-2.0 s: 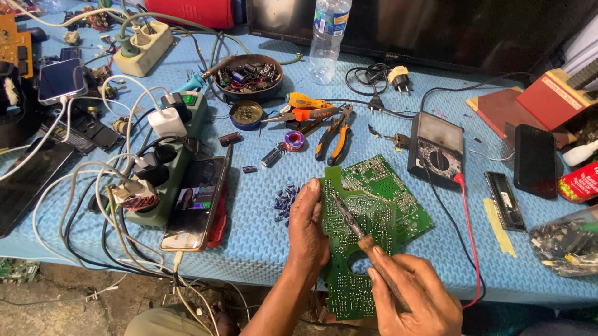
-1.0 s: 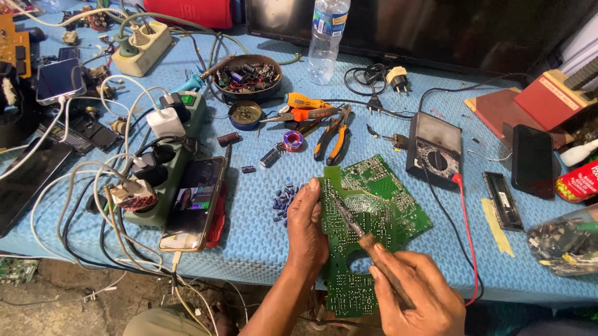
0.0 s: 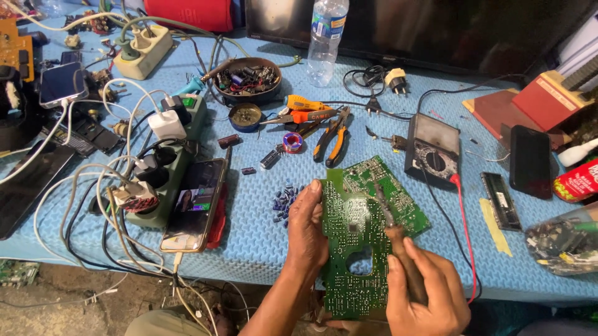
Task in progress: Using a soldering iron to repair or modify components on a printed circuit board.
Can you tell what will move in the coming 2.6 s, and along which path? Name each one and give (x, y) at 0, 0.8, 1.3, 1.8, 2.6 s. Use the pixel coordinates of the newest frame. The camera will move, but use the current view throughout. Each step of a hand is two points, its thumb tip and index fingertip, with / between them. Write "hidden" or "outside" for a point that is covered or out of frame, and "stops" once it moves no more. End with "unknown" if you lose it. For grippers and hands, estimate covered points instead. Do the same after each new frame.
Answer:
wooden-handled soldering iron: (395, 234) (452, 241) (460, 244) (471, 249) (370, 282)
notched green and orange circuit board with ribbon cable: (354, 245) (416, 253) (475, 300) (459, 294) (354, 262)
left hand: (320, 186)/(330, 190) (428, 276)/(406, 252) outside/(473, 312) (488, 330)/(461, 287) (318, 238)/(326, 217)
right hand: (393, 255)/(406, 244) (442, 267)/(460, 249) unknown

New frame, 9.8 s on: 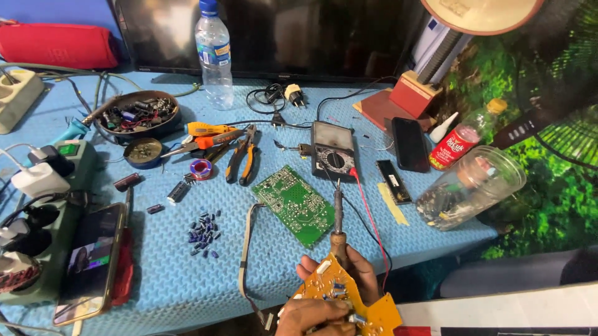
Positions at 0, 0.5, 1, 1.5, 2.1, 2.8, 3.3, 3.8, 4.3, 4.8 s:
wooden-handled soldering iron: (338, 240) (347, 241) (355, 261) (356, 268) (331, 250) (325, 275) (314, 270) (310, 274) stops
notched green and orange circuit board with ribbon cable: (349, 303) (347, 292) (301, 301) (297, 302) (291, 277) (288, 276) (288, 268) (289, 270) stops
left hand: (355, 316)/(341, 308) (316, 309)/(329, 279) (290, 294)/(291, 271) (282, 285)/(272, 271) (269, 255)/(266, 245) (266, 248)/(268, 244) (271, 245)/(274, 231) (255, 242)/(268, 224) (254, 244)/(257, 227) (253, 244)/(264, 229)
right hand: (347, 251)/(307, 261) (367, 259)/(342, 247) (343, 294)/(373, 275) (345, 301)/(378, 277) (322, 283)/(337, 260) (331, 295)/(340, 280) (323, 285)/(325, 271) (317, 290)/(322, 274) stops

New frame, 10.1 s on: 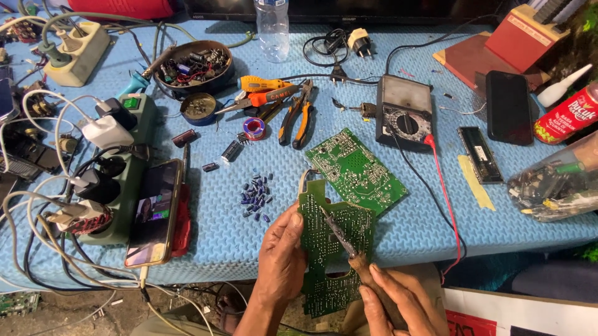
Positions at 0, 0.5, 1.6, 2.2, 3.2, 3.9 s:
wooden-handled soldering iron: (359, 262) (379, 248) (382, 191) (379, 189) (377, 181) (376, 179)
notched green and orange circuit board with ribbon cable: (335, 250) (334, 248) (334, 233) (334, 233) (338, 233) (343, 237)
small dark blue capacitor: hidden hidden (278, 192) (259, 182) hidden hidden
left hand: (299, 217)/(313, 198) (297, 216)/(308, 193) (271, 202)/(271, 177) (252, 202)/(250, 184) (295, 200)/(302, 192) (305, 211)/(311, 208)
right hand: (368, 282)/(376, 267) (375, 271)/(393, 254) (365, 224)/(390, 197) (365, 221)/(387, 195) (366, 216)/(384, 187) (366, 213)/(388, 184)

